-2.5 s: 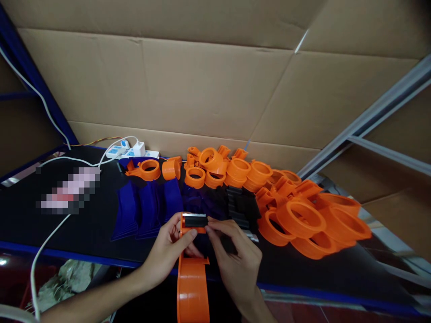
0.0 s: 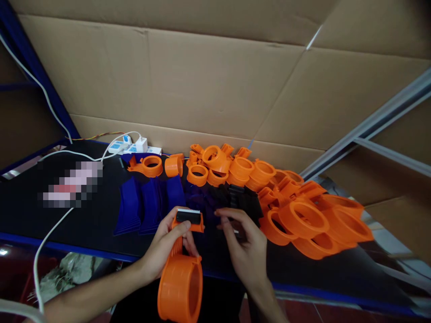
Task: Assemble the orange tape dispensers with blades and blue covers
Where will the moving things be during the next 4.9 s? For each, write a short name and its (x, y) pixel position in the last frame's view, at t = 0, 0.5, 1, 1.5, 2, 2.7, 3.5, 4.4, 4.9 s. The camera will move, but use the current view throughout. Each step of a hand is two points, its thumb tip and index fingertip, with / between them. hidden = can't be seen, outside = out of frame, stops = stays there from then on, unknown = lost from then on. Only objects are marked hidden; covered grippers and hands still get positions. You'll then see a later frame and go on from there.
orange tape dispenser body: (182, 269) (181, 272) (182, 271) (183, 270) (182, 270) (181, 271) (182, 273) (189, 278) (191, 279)
black plastic insert: (189, 217) (191, 222) (190, 220) (189, 220) (189, 218) (190, 219) (192, 221) (194, 230) (196, 233)
small blue end cap: hidden hidden (211, 206) (208, 219) (204, 223) (205, 228) (205, 230) (209, 238) (211, 240)
left hand: (191, 219)/(193, 217) (194, 222)/(195, 220) (194, 221)/(195, 223) (192, 219)/(192, 218) (192, 220)/(193, 219) (194, 220)/(193, 221) (199, 229)/(198, 219) (203, 234)/(199, 225) (202, 237)/(199, 228)
right hand: (224, 219)/(219, 212) (213, 222)/(206, 205) (216, 210)/(210, 202) (210, 223)/(204, 207) (209, 232)/(206, 213) (209, 237)/(204, 216) (210, 236)/(205, 218) (216, 245)/(207, 225) (221, 247)/(209, 228)

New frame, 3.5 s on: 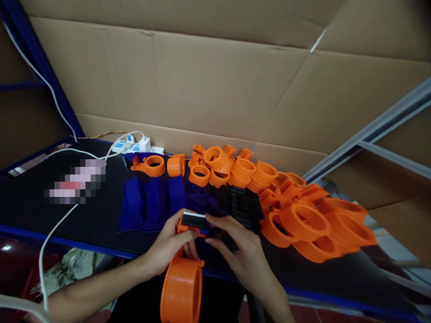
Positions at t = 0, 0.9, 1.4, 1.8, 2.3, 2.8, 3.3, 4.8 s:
orange tape dispenser body: (183, 271) (189, 276) (192, 277) (192, 278) (209, 278) (212, 268) (205, 264) (205, 263)
black plastic insert: (193, 221) (195, 229) (197, 232) (197, 233) (211, 237) hidden hidden hidden
small blue end cap: (206, 230) (210, 237) (212, 239) (212, 239) (222, 236) (196, 237) (168, 240) hidden
blue dispenser cover: (177, 192) (177, 192) (177, 192) (177, 192) (177, 192) (177, 192) (177, 192) (200, 231)
left hand: (200, 228)/(200, 219) (205, 233)/(200, 225) (203, 237)/(201, 228) (204, 241)/(203, 228) (204, 270)/(210, 221) (194, 250)/(207, 220) (167, 245)/(196, 225) (180, 234)/(184, 218)
right hand: (211, 236)/(207, 217) (217, 245)/(209, 224) (222, 247)/(211, 227) (222, 246)/(211, 228) (246, 253)/(231, 236) (224, 277)/(220, 273) (231, 230)/(218, 240) (215, 252)/(218, 238)

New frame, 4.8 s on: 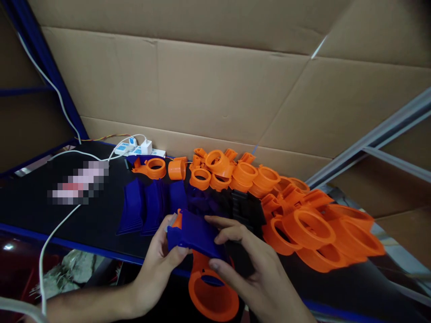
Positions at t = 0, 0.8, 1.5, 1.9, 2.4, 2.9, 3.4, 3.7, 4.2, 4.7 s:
orange tape dispenser body: (204, 269) (206, 263) (205, 283) (202, 290) (206, 266) (168, 160) (144, 160) (148, 157) stops
blue dispenser cover: (199, 236) (202, 240) (220, 278) (223, 291) (203, 241) (161, 141) (137, 148) stops
left hand: (179, 239)/(183, 222) (189, 246)/(180, 222) (204, 299)/(198, 236) outside/(203, 243) (185, 240)/(182, 217) (208, 269)/(225, 269) (209, 258)/(219, 263) (211, 259)/(219, 268) (212, 261)/(221, 269) (212, 262)/(220, 269)
right hand: (214, 258)/(217, 244) (217, 260)/(215, 237) (221, 247)/(224, 247) (221, 254)/(222, 255) (209, 279)/(204, 229) (175, 149)/(170, 141) (151, 152)/(152, 146) (155, 147)/(157, 143) (156, 149)/(157, 145) (170, 150)/(174, 146)

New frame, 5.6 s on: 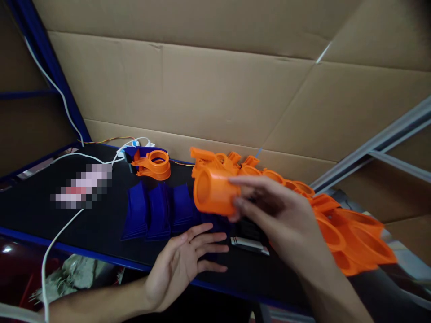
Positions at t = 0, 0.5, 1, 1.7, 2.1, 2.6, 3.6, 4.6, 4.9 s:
orange tape dispenser body: (213, 184) (216, 278) (201, 291) (190, 290) (191, 291) (191, 292) (199, 292) (195, 289) (195, 290)
serrated metal blade: hidden hidden hidden hidden (247, 243) (247, 243) (222, 239) (212, 233) (214, 235)
left hand: (188, 227)/(215, 224) (194, 235)/(204, 215) (194, 238)/(213, 234) (203, 243)/(213, 237) (204, 244)/(214, 242) (207, 242)/(215, 241) (212, 245)/(218, 242) (206, 237)/(213, 238) (207, 239)/(214, 239)
right hand: (234, 200)/(230, 182) outside/(210, 286) (230, 294)/(218, 290) (227, 236)/(219, 231) (245, 245)/(236, 238) (258, 245)/(249, 244) (233, 242)/(228, 242) (232, 206)/(228, 197) (232, 209)/(213, 195)

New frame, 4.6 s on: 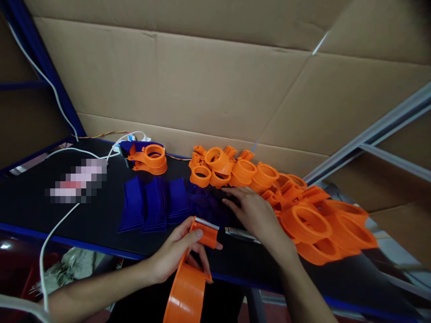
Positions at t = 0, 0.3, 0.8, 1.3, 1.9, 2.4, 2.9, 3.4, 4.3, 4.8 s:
orange tape dispenser body: (190, 275) (190, 275) (189, 274) (189, 272) (196, 267) (201, 269) (200, 269) (194, 272) (181, 271) (181, 270)
serrated metal blade: (207, 223) (208, 225) (207, 223) (204, 220) (196, 209) (197, 212) (196, 212) (198, 218) (190, 216) (190, 213)
black plastic insert: hidden hidden (222, 191) (235, 207) (212, 219) (213, 217) (199, 218) (197, 224) (190, 223) (190, 221)
left hand: (201, 227)/(208, 228) (201, 229)/(209, 228) (201, 228)/(208, 228) (200, 225)/(206, 228) (195, 216)/(201, 215) (200, 223)/(203, 216) (200, 224)/(199, 217) (198, 229)/(198, 220) (188, 220)/(204, 238) (189, 217)/(205, 233)
right hand: (227, 198)/(223, 189) (227, 201)/(209, 188) (222, 195)/(212, 190) (236, 207)/(232, 202) (218, 216)/(211, 208) (216, 218)/(222, 211) (208, 221)/(213, 227) (207, 231)/(210, 239) (203, 206)/(192, 196) (207, 199)/(198, 195)

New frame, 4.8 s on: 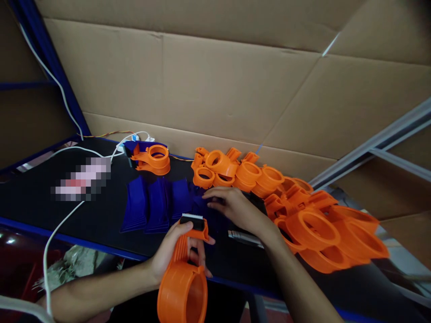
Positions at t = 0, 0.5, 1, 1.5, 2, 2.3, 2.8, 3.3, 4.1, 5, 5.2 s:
small blue end cap: (209, 200) (212, 221) (212, 226) (218, 233) (217, 236) (226, 229) (212, 235) (206, 238) (219, 231) (211, 232) (210, 236)
left hand: (192, 219)/(208, 236) (192, 219)/(206, 231) (193, 221)/(205, 233) (192, 218)/(204, 233) (195, 221)/(201, 225) (193, 220)/(202, 223) (193, 220)/(192, 218) (193, 218)/(194, 219) (197, 223)/(202, 225) (197, 222)/(207, 228) (204, 240)/(205, 227)
right hand: (210, 202)/(201, 197) (213, 228)/(206, 208) (214, 231)/(207, 208) (209, 231)/(211, 194) (211, 238)/(199, 204) (218, 224)/(213, 198) (209, 235)/(203, 202) (222, 247)/(204, 227) (223, 241)/(218, 220) (216, 240)/(209, 221) (216, 243)/(209, 224)

